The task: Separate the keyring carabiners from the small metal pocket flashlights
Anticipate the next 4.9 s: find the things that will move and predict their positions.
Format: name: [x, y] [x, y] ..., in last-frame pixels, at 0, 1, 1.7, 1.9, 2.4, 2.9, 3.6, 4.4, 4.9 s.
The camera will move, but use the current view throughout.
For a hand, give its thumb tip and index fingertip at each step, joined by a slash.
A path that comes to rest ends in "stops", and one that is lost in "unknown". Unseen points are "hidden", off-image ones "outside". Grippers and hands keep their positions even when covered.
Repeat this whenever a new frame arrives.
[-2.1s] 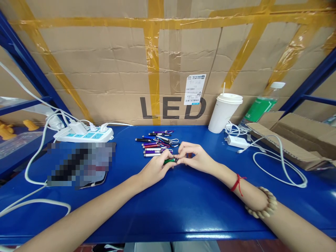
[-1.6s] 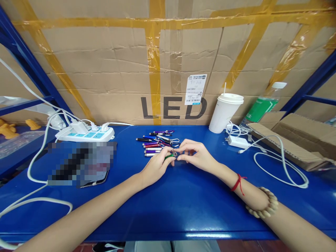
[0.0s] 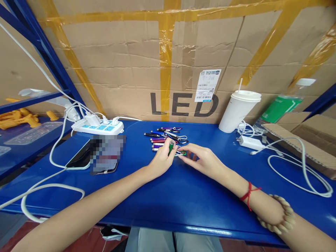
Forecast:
green pocket flashlight: [171, 147] [173, 150] [177, 149] [175, 148] [172, 156] [166, 147] [170, 148] [171, 146] [181, 151]
green carabiner: [183, 153] [180, 149] [183, 144] [182, 142] [182, 155] [176, 149] [179, 151] [180, 149] hidden
left hand: [177, 146]/[175, 149] [180, 150]/[178, 150] [182, 152]/[181, 155] [179, 149]/[180, 151] [176, 154]/[173, 151] [170, 148]/[165, 132] [169, 140]/[160, 129] [169, 146]/[167, 144] [177, 148]/[178, 150]
right hand: [182, 157]/[177, 151] [183, 154]/[181, 155] [187, 149]/[182, 143] [185, 150]/[181, 143] [185, 157]/[177, 150] [187, 153]/[180, 147] [187, 155]/[179, 149] [184, 152]/[177, 150] [180, 151]/[174, 148]

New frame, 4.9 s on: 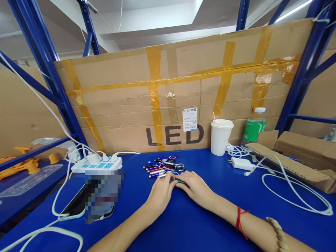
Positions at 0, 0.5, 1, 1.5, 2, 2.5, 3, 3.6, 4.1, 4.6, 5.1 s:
green pocket flashlight: [178, 181] [182, 182] [179, 181] [181, 184] [180, 185] [179, 185] [181, 186] [199, 161] stops
left hand: [174, 179]/[175, 181] [175, 176]/[176, 176] [175, 173]/[175, 176] [177, 177]/[177, 180] [166, 169]/[171, 175] [167, 168]/[171, 175] [169, 170]/[171, 176] [170, 180]/[168, 172] [175, 181]/[174, 182] [174, 178]/[174, 184] [175, 179]/[174, 187]
right hand: [176, 182]/[171, 179] [177, 184]/[174, 187] [177, 182]/[171, 183] [176, 188]/[173, 191] [176, 188]/[174, 189] [176, 188]/[176, 191] [176, 190]/[176, 188] [198, 162]/[198, 161] [180, 180]/[174, 173] [177, 184]/[174, 181] [177, 184]/[177, 185]

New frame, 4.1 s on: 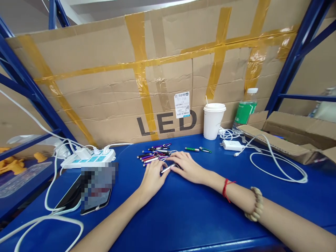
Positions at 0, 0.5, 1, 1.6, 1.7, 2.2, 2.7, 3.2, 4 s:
silver flashlight with carabiner: [167, 169] [172, 168] [174, 168] [173, 168] [173, 169] [174, 170] [172, 165] [171, 167] [174, 164]
left hand: [168, 168]/[167, 168] [167, 164]/[167, 170] [168, 165]/[167, 173] [168, 164]/[166, 173] [167, 164]/[166, 172] [167, 164]/[166, 173] [163, 161]/[164, 171] [156, 156]/[163, 163] [159, 158]/[162, 161]
right hand: [172, 166]/[166, 160] [170, 170]/[167, 168] [170, 170]/[170, 171] [170, 170]/[166, 169] [171, 170]/[167, 170] [169, 174]/[172, 172] [170, 167]/[170, 167] [170, 170]/[170, 169] [173, 164]/[174, 166]

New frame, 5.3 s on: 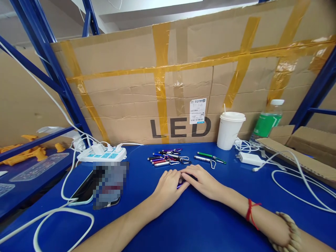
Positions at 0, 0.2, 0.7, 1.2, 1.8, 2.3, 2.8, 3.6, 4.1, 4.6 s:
purple flashlight with carabiner: [180, 185] [184, 186] [181, 184] [182, 185] [187, 171] [187, 174] stops
left hand: [189, 181]/[182, 183] [192, 187]/[184, 183] [182, 184]/[182, 180] [188, 185]/[187, 180] [180, 172]/[181, 166] [170, 162]/[175, 165] [170, 162]/[176, 167] [172, 163]/[177, 167] stops
right hand: [182, 174]/[178, 177] [182, 174]/[187, 188] [181, 182]/[184, 186] [179, 181]/[187, 189] [183, 172]/[180, 175] [184, 176]/[181, 177] [183, 176]/[185, 180] [183, 177]/[187, 178] [184, 179]/[183, 177] [184, 178]/[183, 177]

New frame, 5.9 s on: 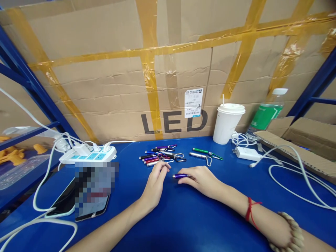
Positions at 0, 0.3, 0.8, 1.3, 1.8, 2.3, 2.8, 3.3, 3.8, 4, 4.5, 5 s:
purple flashlight with carabiner: [181, 176] [182, 181] [181, 178] [179, 183] [189, 164] [194, 156] [197, 157] stops
silver flashlight with carabiner: [152, 164] [152, 164] [152, 164] [152, 164] [152, 164] hidden hidden hidden [176, 180] [174, 180] [179, 176] [180, 169]
left hand: [166, 166]/[171, 169] [167, 166]/[171, 170] [167, 166]/[172, 169] [166, 165]/[171, 169] [165, 165]/[170, 168] [163, 166]/[166, 165] [165, 172]/[167, 164] [160, 169]/[159, 163] [173, 177]/[172, 176] [172, 178]/[172, 180] [175, 175]/[178, 174] [188, 169]/[186, 170]
right hand: [178, 180]/[176, 179] [177, 186]/[179, 182] [178, 185]/[177, 181] [179, 179]/[177, 183] [188, 166]/[189, 164] [200, 160]/[194, 158] [184, 176]/[178, 176] [181, 186]/[176, 185] [179, 187]/[173, 173] [178, 184]/[173, 176] [178, 177]/[177, 177] [184, 165]/[187, 178]

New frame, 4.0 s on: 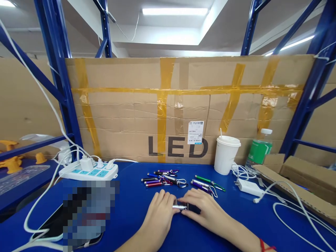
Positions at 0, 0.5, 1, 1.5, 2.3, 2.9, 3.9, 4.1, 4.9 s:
silver flashlight with carabiner: [178, 207] [184, 204] [186, 198] [187, 192] [190, 191] [191, 190] [188, 197] [190, 196] [199, 188]
left hand: [175, 205]/[175, 208] [180, 201]/[182, 201] [193, 196]/[191, 196] [181, 185]/[183, 184] [188, 183]/[186, 183] [186, 178]/[187, 187] [187, 182]/[191, 191] [186, 182]/[191, 190] [165, 182]/[160, 177]
right hand: [182, 211]/[177, 203] [183, 204]/[181, 204] [188, 191]/[192, 206] [188, 188]/[188, 199] [190, 195]/[191, 193] [189, 193]/[185, 197] [187, 200]/[186, 203] [188, 198]/[186, 202] [201, 189]/[199, 186]

